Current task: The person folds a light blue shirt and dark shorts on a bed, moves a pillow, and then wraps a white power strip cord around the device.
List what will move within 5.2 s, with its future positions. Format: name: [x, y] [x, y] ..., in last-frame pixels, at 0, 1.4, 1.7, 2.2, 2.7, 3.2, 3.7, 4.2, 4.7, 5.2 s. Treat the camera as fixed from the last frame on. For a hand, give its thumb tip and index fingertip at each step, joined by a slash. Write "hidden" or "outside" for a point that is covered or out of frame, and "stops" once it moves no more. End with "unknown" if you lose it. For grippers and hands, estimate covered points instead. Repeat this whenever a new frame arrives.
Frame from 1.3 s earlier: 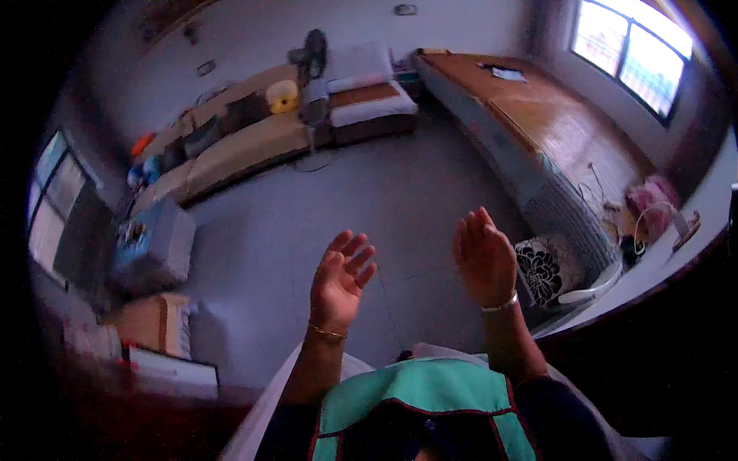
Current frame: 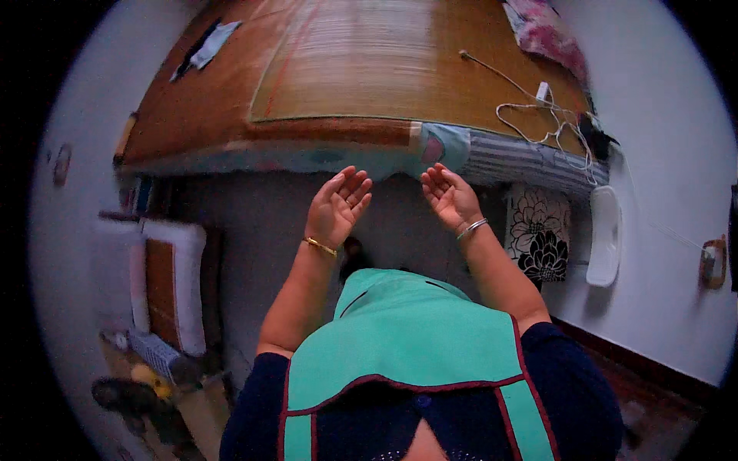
light blue T-shirt: [214, 44] [214, 44] [214, 44] [214, 44] [214, 44] [214, 44] [214, 44] [214, 44] [211, 51] [172, 59]
tan bamboo mat with green trim: [415, 58] [373, 47] [361, 63] [381, 30] stops
left hand: [340, 177]/[352, 169] [350, 24]/[354, 25] [343, 65]/[345, 67] [341, 112]/[346, 115] [170, 116]/[173, 112] [139, 119]/[141, 115] [144, 92]/[147, 91] [164, 85]/[166, 86] [179, 83]/[181, 77] [156, 78]/[160, 75]
right hand: [446, 172]/[439, 168] [426, 100]/[434, 96] [441, 134]/[448, 129] [388, 144]/[390, 140] [186, 91]/[188, 92] [150, 100]/[151, 100] [155, 90]/[158, 89] [178, 80]/[184, 77] [199, 85]/[201, 82] [153, 75]/[157, 73]

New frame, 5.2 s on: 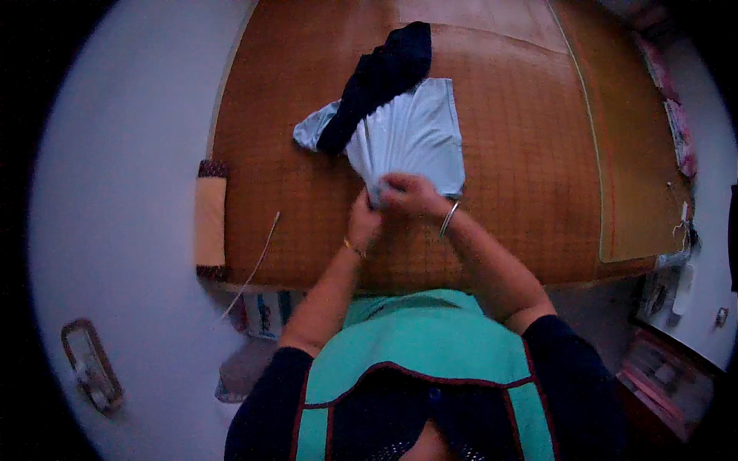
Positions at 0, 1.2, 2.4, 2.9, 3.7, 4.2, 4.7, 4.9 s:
light blue T-shirt: [406, 138] [387, 214] [381, 226] [419, 149] [552, 109] [507, 153] [503, 140] [502, 142]
left hand: [389, 199]/[385, 183] [355, 213]/[349, 201] [276, 185]/[281, 179] [149, 79]/[156, 63] [367, 112]/[376, 103] [399, 215]/[399, 212] [434, 80]/[434, 72] [435, 85]/[434, 78]
right hand: [383, 195]/[382, 183] [451, 248]/[465, 240] [479, 251]/[474, 235] [685, 188]/[687, 170] [673, 199]/[668, 191] [562, 244]/[564, 244] [590, 153]/[593, 154] [581, 133]/[591, 133]

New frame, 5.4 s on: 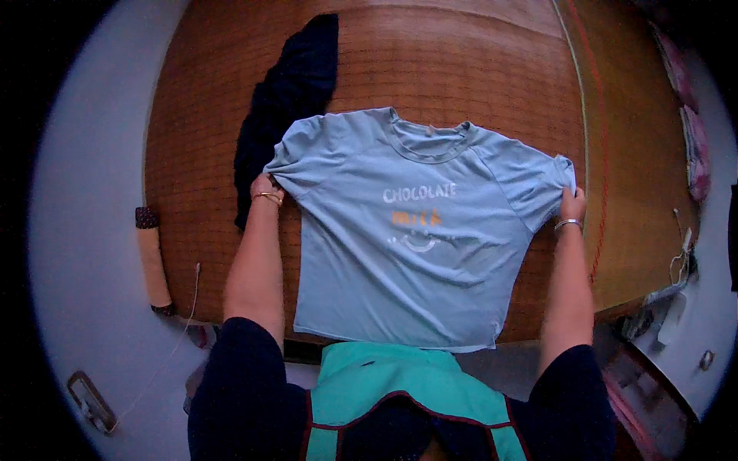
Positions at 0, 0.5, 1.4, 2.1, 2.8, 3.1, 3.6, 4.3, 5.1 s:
light blue T-shirt: [409, 233] [412, 234] [418, 225] [443, 204] [461, 234] [477, 243] stops
dark navy shorts: [288, 101] [288, 101] [288, 101] [288, 101] [288, 101] [288, 101] [306, 128] [327, 147] [389, 358]
left hand: [266, 170]/[272, 168] [330, 141]/[319, 138] [313, 260]/[318, 252] [334, 263]/[321, 254] [451, 310]/[452, 293] [317, 200]/[310, 188] [263, 214]/[252, 209] [280, 234]/[252, 210] outside
right hand: [563, 188]/[567, 188] [515, 161]/[522, 162] [504, 299]/[505, 289] [333, 172]/[338, 158] [537, 221]/[547, 204] [419, 201]/[416, 189] [288, 113]/[289, 106] [238, 208]/[232, 184] [502, 452]/[492, 437]

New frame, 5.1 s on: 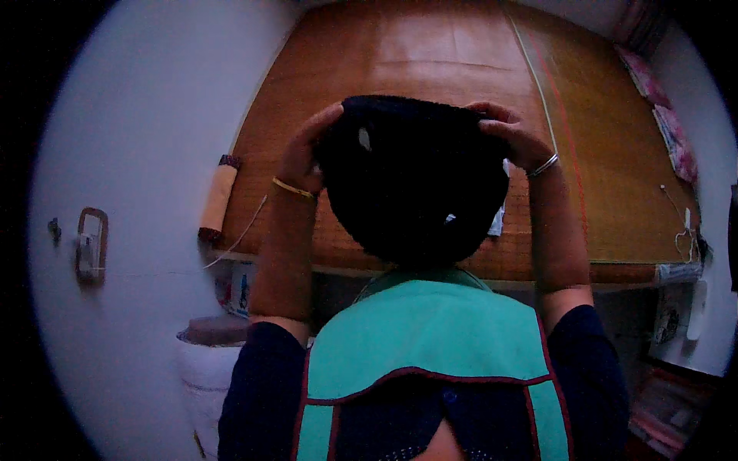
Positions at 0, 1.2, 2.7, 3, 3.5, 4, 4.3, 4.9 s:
dark navy shorts: [413, 175] [378, 148] [398, 146] [398, 146] [382, 136] [379, 153] [352, 115] [348, 114]
left hand: [337, 120]/[353, 100] [252, 115]/[251, 107] [286, 123]/[287, 121] [288, 118]/[295, 116] [254, 114]/[256, 102] [334, 90]/[347, 89] [289, 107]/[284, 84] [303, 73]/[304, 66]
right hand: [482, 120]/[468, 108] [472, 64]/[458, 59] [535, 85]/[525, 76] [516, 87]/[505, 78] [534, 107]/[538, 95] [369, 89]/[368, 81] [342, 76]/[337, 68] [369, 50]/[368, 43]

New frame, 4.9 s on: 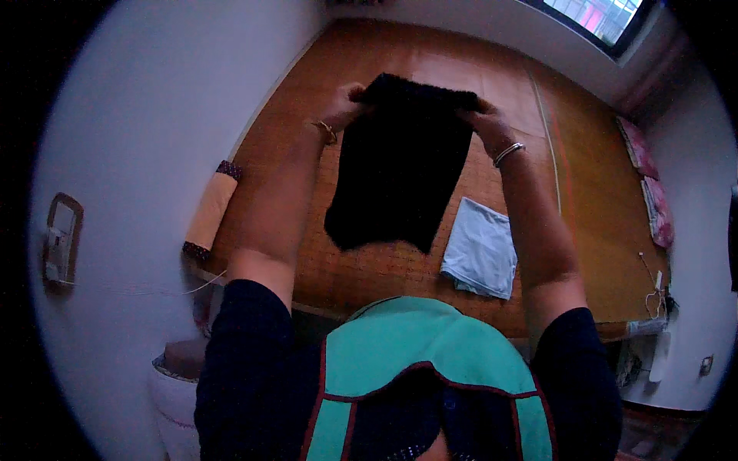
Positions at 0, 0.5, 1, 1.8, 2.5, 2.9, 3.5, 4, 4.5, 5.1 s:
light blue T-shirt: [481, 249] [481, 249] [481, 249] [481, 249] [500, 283] [494, 326] [628, 307] [642, 322] [651, 272] [660, 201]
dark navy shorts: [401, 164] [389, 205] [390, 248] [424, 239] [437, 264] [469, 293] [581, 338] [626, 341] [635, 292] [631, 276]
left hand: [377, 108]/[375, 98] [361, 252]/[368, 242] [358, 232]/[352, 222] [425, 232]/[421, 230] [472, 286]/[463, 296] [493, 290]/[482, 279] [634, 335]/[636, 323] [661, 319]/[660, 311] [672, 262]/[671, 255] [668, 237]/[668, 234]
right hand: [459, 110]/[456, 100] [432, 258]/[429, 247] [425, 226]/[429, 213] [467, 199]/[468, 193] [492, 229]/[495, 214] [534, 302]/[528, 300] [642, 372]/[636, 367] [671, 353]/[668, 350] [683, 292]/[680, 289] [678, 270]/[674, 269]

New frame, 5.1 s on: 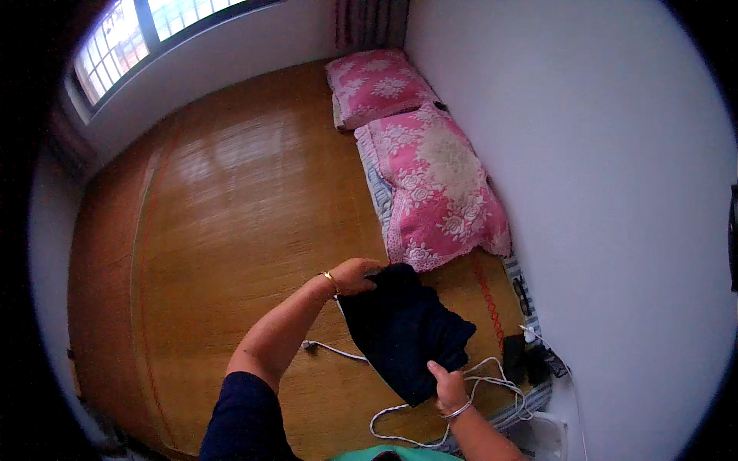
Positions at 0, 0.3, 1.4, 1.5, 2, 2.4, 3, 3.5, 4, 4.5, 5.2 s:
light blue T-shirt: [351, 188] [366, 117] hidden hidden [337, 90] [337, 90] hidden hidden hidden hidden hidden
dark navy shorts: [404, 331] [417, 101] hidden hidden [352, 78] [352, 78] [352, 78] [352, 78] [352, 78] [352, 78] hidden
tan bamboo mat with green trim: [265, 236] [265, 236] [265, 236] [265, 236] [265, 236] [265, 236] [265, 236] [128, 348] [117, 315] stops
left hand: [372, 279]/[386, 263] [390, 59]/[390, 37] [374, 457]/[373, 448] outside/[363, 457] outside outside [168, 408]/[164, 401] [153, 392]/[153, 388] [139, 352]/[134, 340] [144, 342]/[135, 325] [194, 431]/[182, 416]
right hand: [433, 359]/[434, 347] [433, 140]/[443, 122] [435, 444]/[434, 440] [441, 454]/[439, 450] [386, 459]/[385, 457] outside [162, 405]/[163, 400] [143, 367]/[146, 366] [134, 311]/[128, 299] [138, 283]/[135, 272] [240, 455]/[239, 441]

